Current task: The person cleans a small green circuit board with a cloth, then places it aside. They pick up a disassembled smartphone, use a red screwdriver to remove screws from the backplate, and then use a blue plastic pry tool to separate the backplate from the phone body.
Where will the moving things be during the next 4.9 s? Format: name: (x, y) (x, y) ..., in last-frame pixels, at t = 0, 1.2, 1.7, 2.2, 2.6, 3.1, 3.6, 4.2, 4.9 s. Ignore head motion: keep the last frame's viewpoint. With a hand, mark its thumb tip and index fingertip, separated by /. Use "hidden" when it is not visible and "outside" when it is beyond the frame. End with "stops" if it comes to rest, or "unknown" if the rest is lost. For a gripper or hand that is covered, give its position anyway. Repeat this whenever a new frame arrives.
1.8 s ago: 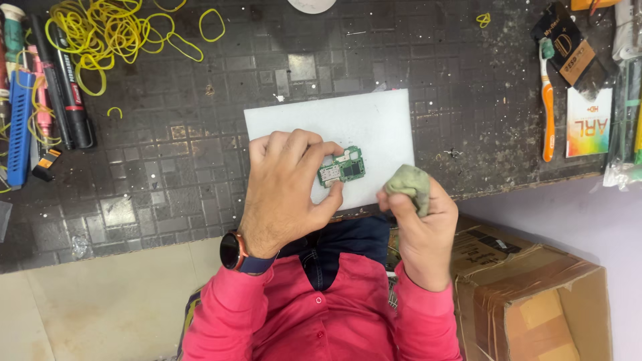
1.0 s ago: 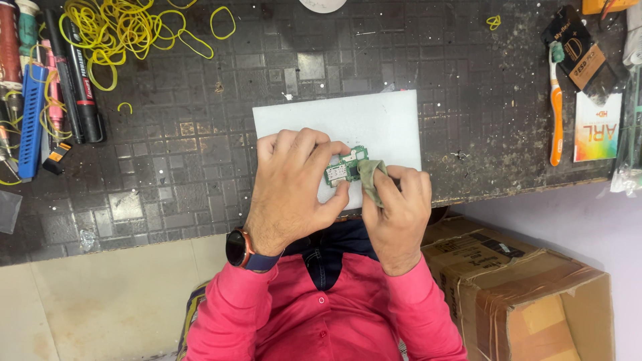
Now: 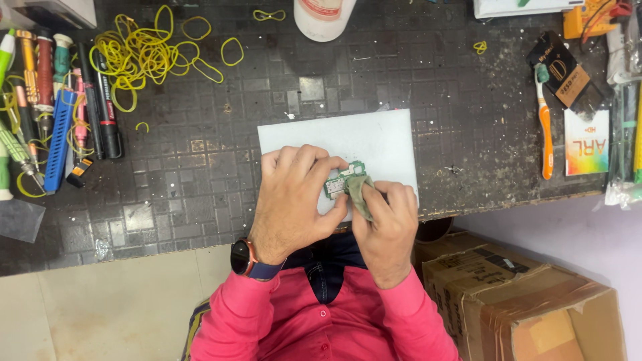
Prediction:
small green circuit board: (345, 178) (347, 190) (330, 173) (327, 171) (322, 171) (324, 177) (316, 176) (271, 97) outside
olive green cloth: (359, 195) (365, 212) (363, 215) (365, 219) (387, 223) (458, 207) (464, 171) (554, 45) outside
left hand: (343, 199)/(341, 165) (342, 202)/(345, 187) (332, 184)/(330, 166) (332, 180)/(324, 162) (334, 180)/(319, 164) (335, 184)/(321, 170) (315, 186)/(315, 163) outside outside
right hand: (358, 201)/(363, 184) (359, 210)/(363, 206) (353, 204)/(362, 209) (356, 204)/(366, 213) (375, 203)/(383, 212) (451, 185)/(455, 182) (457, 152)/(459, 157) (540, 23)/(574, 2) outside

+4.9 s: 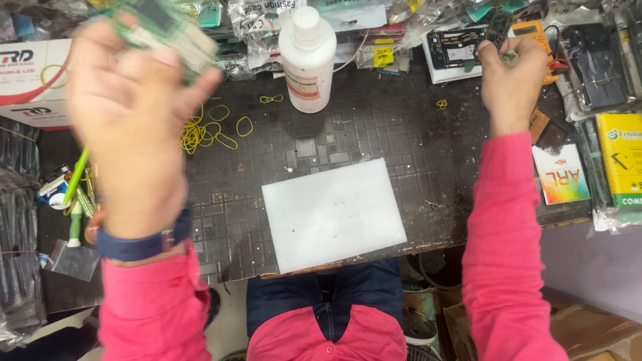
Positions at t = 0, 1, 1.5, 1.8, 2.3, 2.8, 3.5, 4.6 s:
small green circuit board: (166, 32) (335, 115) hidden hidden hidden hidden hidden hidden
olive green cloth: (510, 58) (388, 138) (396, 155) (400, 164) (404, 174) (409, 188) hidden (497, 107)
disassembled smartphone: (465, 48) (465, 48) (465, 48) (465, 48) (465, 48) (465, 48) (465, 48) (465, 62)
black phone board piece: (498, 28) (372, 103) hidden hidden hidden hidden hidden hidden
left hand: (163, 59)/(135, 33) (302, 173)/(309, 150) (333, 192)/(327, 175) (332, 193)/(328, 181) (338, 193)/(336, 186) (338, 195)/(338, 189) (337, 193)/(337, 189) (336, 191)/(333, 183)
right hand: (485, 44)/(496, 52) (348, 128)/(344, 110) unknown

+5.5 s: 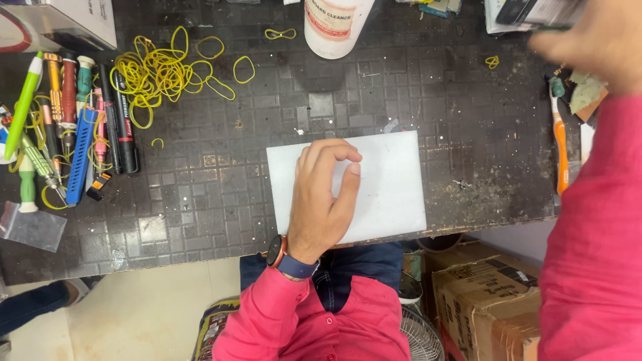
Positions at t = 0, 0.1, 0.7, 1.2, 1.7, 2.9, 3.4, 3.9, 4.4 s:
disassembled smartphone: (537, 12) (501, 49) (352, 200) (362, 195) (378, 190) (389, 186) (386, 189) (398, 186) (393, 193)
left hand: (354, 167)/(353, 159) (342, 163)/(344, 158) (254, 165)/(261, 154) (277, 164)/(280, 159) (285, 175)/(288, 173) (337, 338)/(309, 292) (376, 303)/(338, 243) (366, 215)/(365, 158) (365, 217)/(363, 176)
right hand: (536, 41)/(559, 13) (503, 89)/(531, 38) (344, 225)/(338, 161) (396, 201)/(405, 165) (414, 200)/(408, 167) (415, 200)/(409, 169) (416, 200)/(411, 168) (427, 194)/(419, 169) (435, 189)/(429, 167)

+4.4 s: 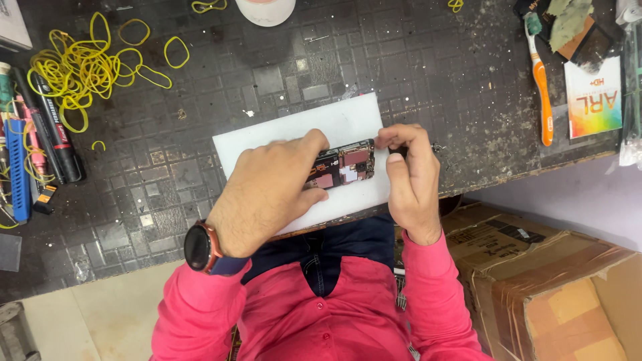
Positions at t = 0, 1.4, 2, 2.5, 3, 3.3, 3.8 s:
disassembled smartphone: (323, 168) (292, 158) (279, 156) (295, 167) (301, 169) (300, 172) (301, 178)
left hand: (324, 196)/(314, 153) (310, 170)/(290, 139) (307, 179)/(279, 155) (342, 224)/(298, 165) (316, 248)/(227, 222) (317, 220)/(237, 201) (290, 214)/(232, 184)
right hand: (396, 157)/(386, 134) (393, 151)/(384, 138) (366, 160)/(375, 139) (340, 205)/(359, 137) (345, 202)/(344, 147) (345, 203)/(342, 150) (350, 208)/(340, 154)

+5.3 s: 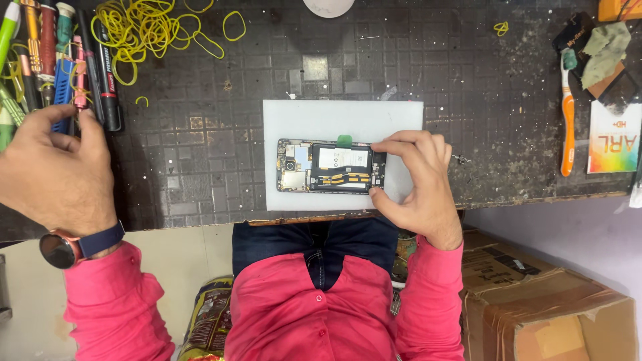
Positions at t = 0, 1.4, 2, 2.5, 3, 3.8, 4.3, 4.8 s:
disassembled smartphone: (331, 166) (328, 167) (328, 167) (328, 167) (328, 167) (328, 167) (349, 168) (335, 168)
red screwdriver: (80, 82) (73, 85) (51, 44) hidden hidden hidden (434, 162) (431, 165)
left hand: (86, 135)/(77, 122) (63, 37)/(82, 39) (68, 54)/(76, 46) (79, 53)/(76, 33) unknown
right hand: (376, 191)/(377, 149) (378, 180)/(377, 145) (379, 181)/(377, 147) (376, 184)/(378, 148) (369, 194)/(388, 139) (414, 167)/(416, 152) (424, 165)/(434, 153) (413, 164)/(476, 147)

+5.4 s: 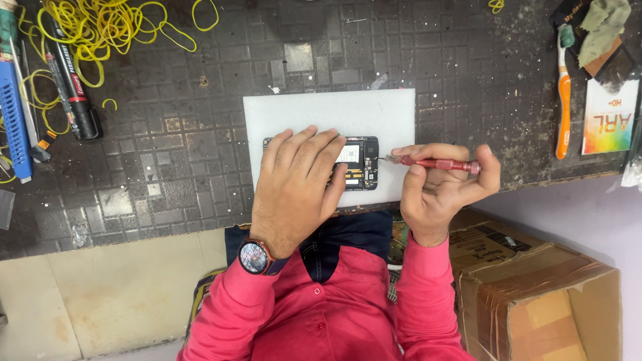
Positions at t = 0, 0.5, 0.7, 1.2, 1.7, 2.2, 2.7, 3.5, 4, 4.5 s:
red screwdriver: (431, 163) (423, 170) (407, 165) (396, 163) (396, 161) (398, 159) (403, 157) (403, 159) (407, 163) (409, 154)
right hand: (414, 161)/(478, 148) (407, 163)/(464, 157) (396, 162)/(437, 155) (396, 158)/(409, 141) (392, 157)/(410, 133) (389, 161)/(413, 143) (404, 155)/(435, 149) (397, 161)/(434, 155) (395, 159)/(444, 159) (398, 153)/(445, 143)

